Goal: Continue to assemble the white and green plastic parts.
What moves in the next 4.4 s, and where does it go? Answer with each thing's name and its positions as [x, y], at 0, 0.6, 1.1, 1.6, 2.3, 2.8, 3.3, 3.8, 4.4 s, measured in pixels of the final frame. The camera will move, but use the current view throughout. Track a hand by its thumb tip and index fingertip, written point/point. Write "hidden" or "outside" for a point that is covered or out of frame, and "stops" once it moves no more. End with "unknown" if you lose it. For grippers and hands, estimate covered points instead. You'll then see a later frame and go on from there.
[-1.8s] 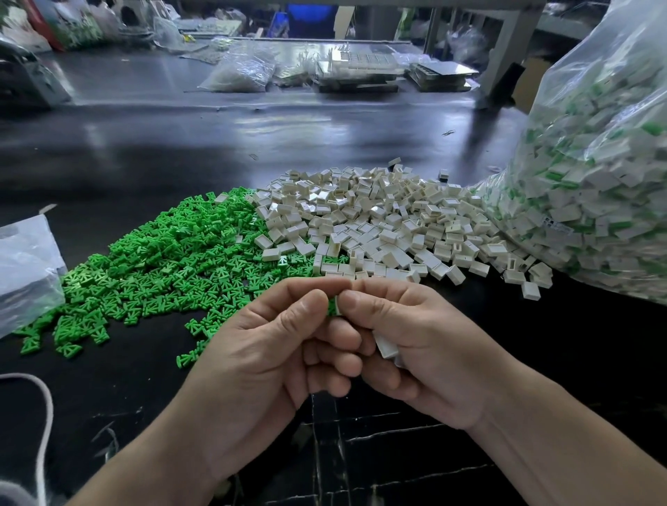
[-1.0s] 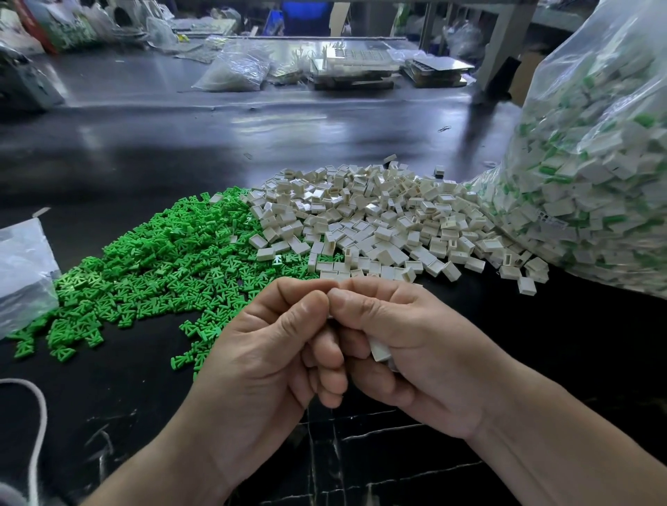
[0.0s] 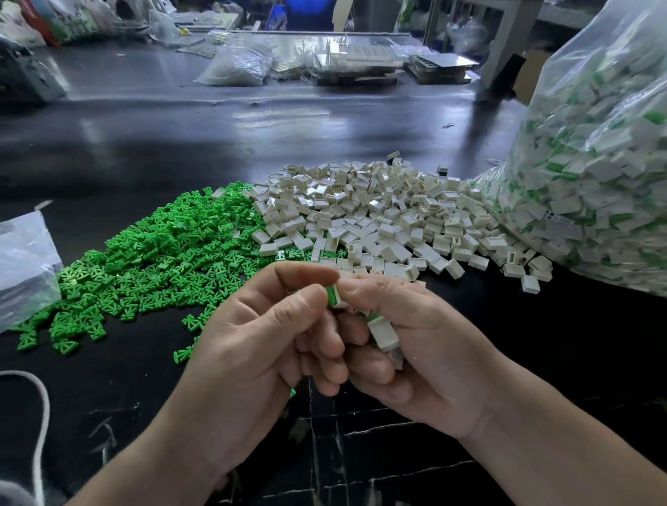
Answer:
bunch of assembled white and green parts: [384, 336] [384, 339] [438, 283] [440, 303] [418, 319] [402, 330] [401, 318] [395, 333] [381, 338]
green plastic clip: [331, 295] [331, 301] [416, 254] hidden hidden hidden hidden hidden hidden
white plastic housing: [339, 295] [340, 305] [425, 250] hidden hidden hidden hidden hidden hidden
green plastic clip: hidden hidden hidden hidden [340, 314] [315, 278] [315, 277] [317, 282] [319, 288]
white plastic housing: hidden hidden hidden hidden hidden [354, 294] [356, 290] [341, 289] [334, 288]
left hand: [335, 302]/[343, 279] [328, 304]/[325, 295] [349, 351]/[330, 333] [341, 340]/[336, 324] [341, 324]/[340, 322] [310, 291]/[319, 284] [315, 298]/[316, 281] [313, 296]/[314, 290] [308, 292]/[311, 297]
right hand: [338, 288]/[352, 332] [332, 297]/[347, 323] [415, 240]/[400, 233] [402, 285]/[385, 272] [366, 310]/[364, 311] [347, 296]/[336, 292] [357, 286]/[347, 277] [337, 292]/[342, 300] [337, 285]/[334, 300]

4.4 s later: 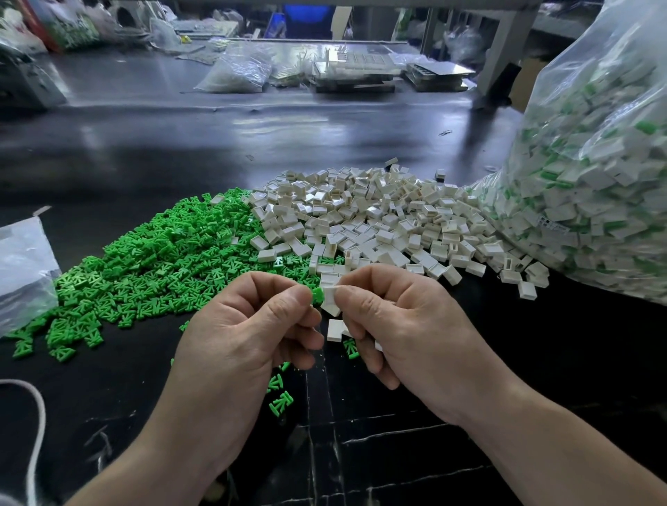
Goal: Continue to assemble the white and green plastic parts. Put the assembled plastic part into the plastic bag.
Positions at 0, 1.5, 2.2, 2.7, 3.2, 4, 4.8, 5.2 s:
bunch of assembled white and green parts: [378, 345] [388, 363] [482, 256] hidden hidden hidden hidden hidden
green plastic clip: [317, 295] hidden [449, 193] hidden hidden hidden hidden hidden
white plastic housing: [332, 295] hidden [457, 204] hidden hidden hidden hidden hidden
left hand: [306, 298]/[309, 304] [336, 311]/[348, 298] [346, 321]/[347, 305] unknown
right hand: [335, 292]/[331, 306] [331, 311]/[307, 322] [452, 218]/[453, 220] unknown

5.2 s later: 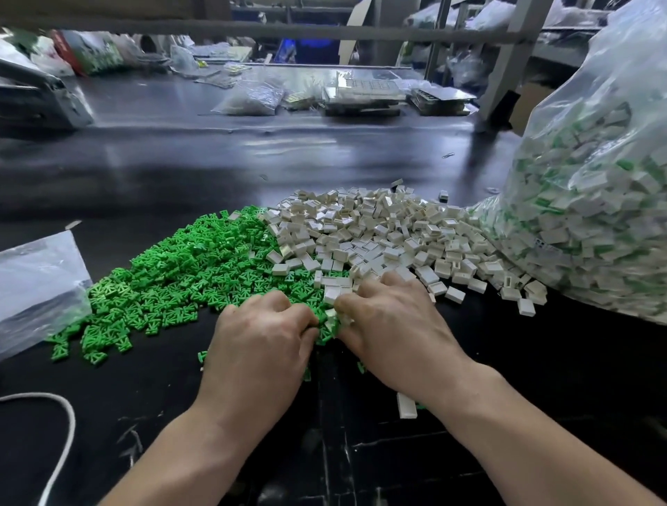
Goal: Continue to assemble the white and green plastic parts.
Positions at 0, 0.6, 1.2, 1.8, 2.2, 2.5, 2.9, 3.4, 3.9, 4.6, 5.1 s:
green plastic clip: hidden hidden [313, 292] [312, 296] [325, 302] [323, 308] hidden hidden hidden hidden [330, 301]
left hand: [315, 328]/[313, 329] [309, 293]/[312, 285] [307, 289]/[313, 278] [303, 300]/[312, 286] [318, 304]/[323, 296] [324, 295]/[329, 300] [323, 303]/[348, 305] [338, 316]/[344, 301] [337, 310]/[341, 303] [329, 300]/[342, 295] [324, 300]/[339, 294]
right hand: [330, 320]/[333, 309] [340, 300]/[330, 287] [340, 306]/[324, 290] [336, 298]/[331, 302] [332, 307]/[330, 312] [334, 306]/[329, 325] [325, 314]/[314, 330] [328, 304]/[317, 331] [328, 305]/[313, 332] [328, 298]/[317, 329] [334, 294]/[329, 329]

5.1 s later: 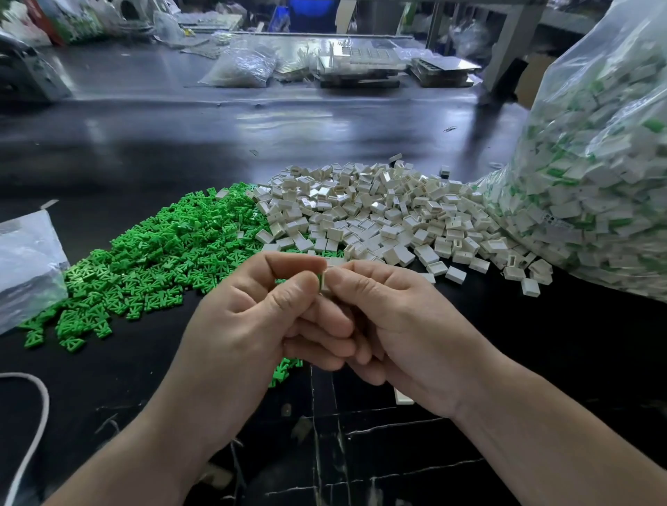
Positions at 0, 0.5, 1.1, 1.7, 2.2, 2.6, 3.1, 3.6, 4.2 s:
green plastic clip: [320, 281] [321, 292] hidden hidden [374, 303] [361, 309] [371, 293] hidden hidden
white plastic housing: [324, 281] [336, 293] hidden hidden [386, 305] [384, 301] [381, 297] hidden hidden
green plastic clip: hidden hidden hidden hidden [315, 282] [320, 285] [326, 297] [320, 292] [314, 286]
white plastic housing: hidden hidden hidden hidden [350, 279] [333, 288] [346, 270] [321, 292] [324, 288]
left hand: [312, 280]/[330, 273] [316, 299]/[321, 287] [330, 338]/[304, 308] [299, 305]/[312, 291] [316, 300]/[315, 273] [324, 290]/[316, 277] [327, 308]/[334, 286] [296, 281]/[298, 281] [303, 282]/[311, 288]
right hand: [325, 273]/[320, 312] [327, 285]/[329, 309] [367, 332]/[394, 306] [363, 283]/[350, 279] [350, 269]/[348, 292] [332, 275]/[337, 303] [346, 260]/[345, 282] [321, 289]/[326, 311] [326, 283]/[325, 306]

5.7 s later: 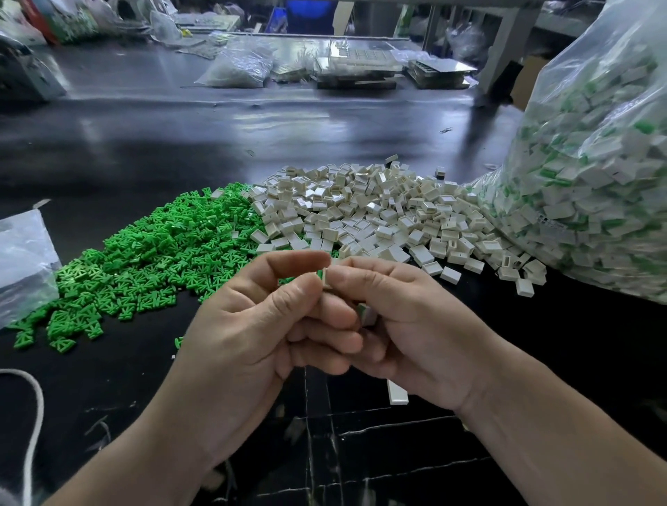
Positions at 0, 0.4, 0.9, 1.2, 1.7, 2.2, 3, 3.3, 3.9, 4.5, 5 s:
green plastic clip: [322, 278] [323, 290] [408, 268] hidden hidden hidden hidden hidden hidden hidden hidden
white plastic housing: [326, 278] [338, 297] hidden hidden hidden hidden hidden hidden hidden hidden hidden
white plastic housing: [397, 393] [397, 393] [400, 393] [377, 367] [368, 347] [365, 345] stops
green plastic clip: [411, 384] [411, 384] [411, 384] [411, 384] [411, 384] [371, 344] [303, 277] [307, 275] [313, 274] [315, 285] [316, 291]
white plastic housing: hidden hidden hidden hidden hidden hidden [338, 278] [328, 293] [342, 283] [326, 291] [325, 290]
left hand: [313, 284]/[334, 269] [333, 297]/[322, 286] [411, 419]/[410, 368] [383, 373]/[372, 367] [372, 332]/[368, 298] [403, 405]/[393, 402] [292, 283]/[304, 265] [301, 284]/[304, 264] [307, 282]/[311, 272] [307, 290]/[315, 282] [312, 278]/[331, 270]
right hand: [326, 275]/[327, 310] [333, 291]/[332, 307] [376, 236]/[383, 253] [356, 262]/[365, 284] [377, 240]/[372, 257] [394, 226]/[385, 236] [332, 287]/[320, 295] [321, 305]/[329, 309] [333, 296]/[336, 288] [324, 291]/[308, 306] [328, 286]/[328, 306]

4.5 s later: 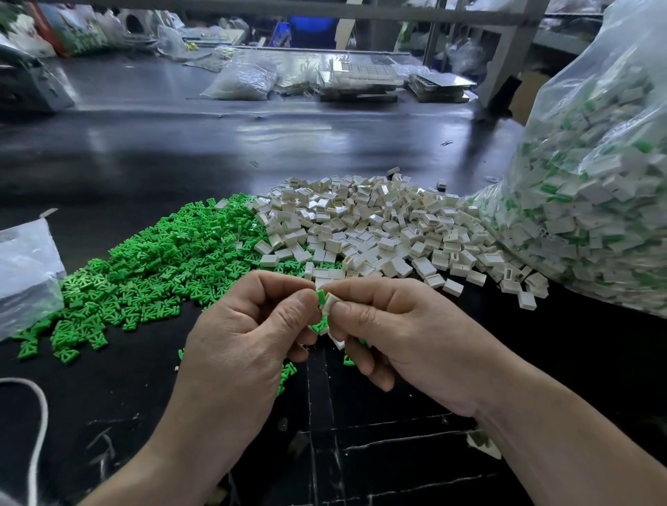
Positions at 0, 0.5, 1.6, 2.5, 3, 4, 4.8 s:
white plastic housing: [365, 356] [365, 356] [365, 356] [365, 356] [365, 356] [339, 327] hidden
green plastic clip: [321, 298] [322, 304] hidden [419, 241] hidden hidden hidden
white plastic housing: [330, 304] [330, 303] hidden [429, 248] hidden hidden hidden
left hand: [313, 303]/[320, 295] [318, 291]/[336, 283] [328, 302]/[342, 297] [317, 312]/[322, 312] [372, 374]/[354, 344] [368, 332]/[350, 294] [362, 393]/[347, 370]
right hand: [329, 303]/[313, 318] [334, 299]/[334, 319] [321, 299]/[311, 326] [413, 232]/[410, 250] [388, 247]/[395, 268] [337, 308]/[335, 317] [368, 276]/[364, 276]

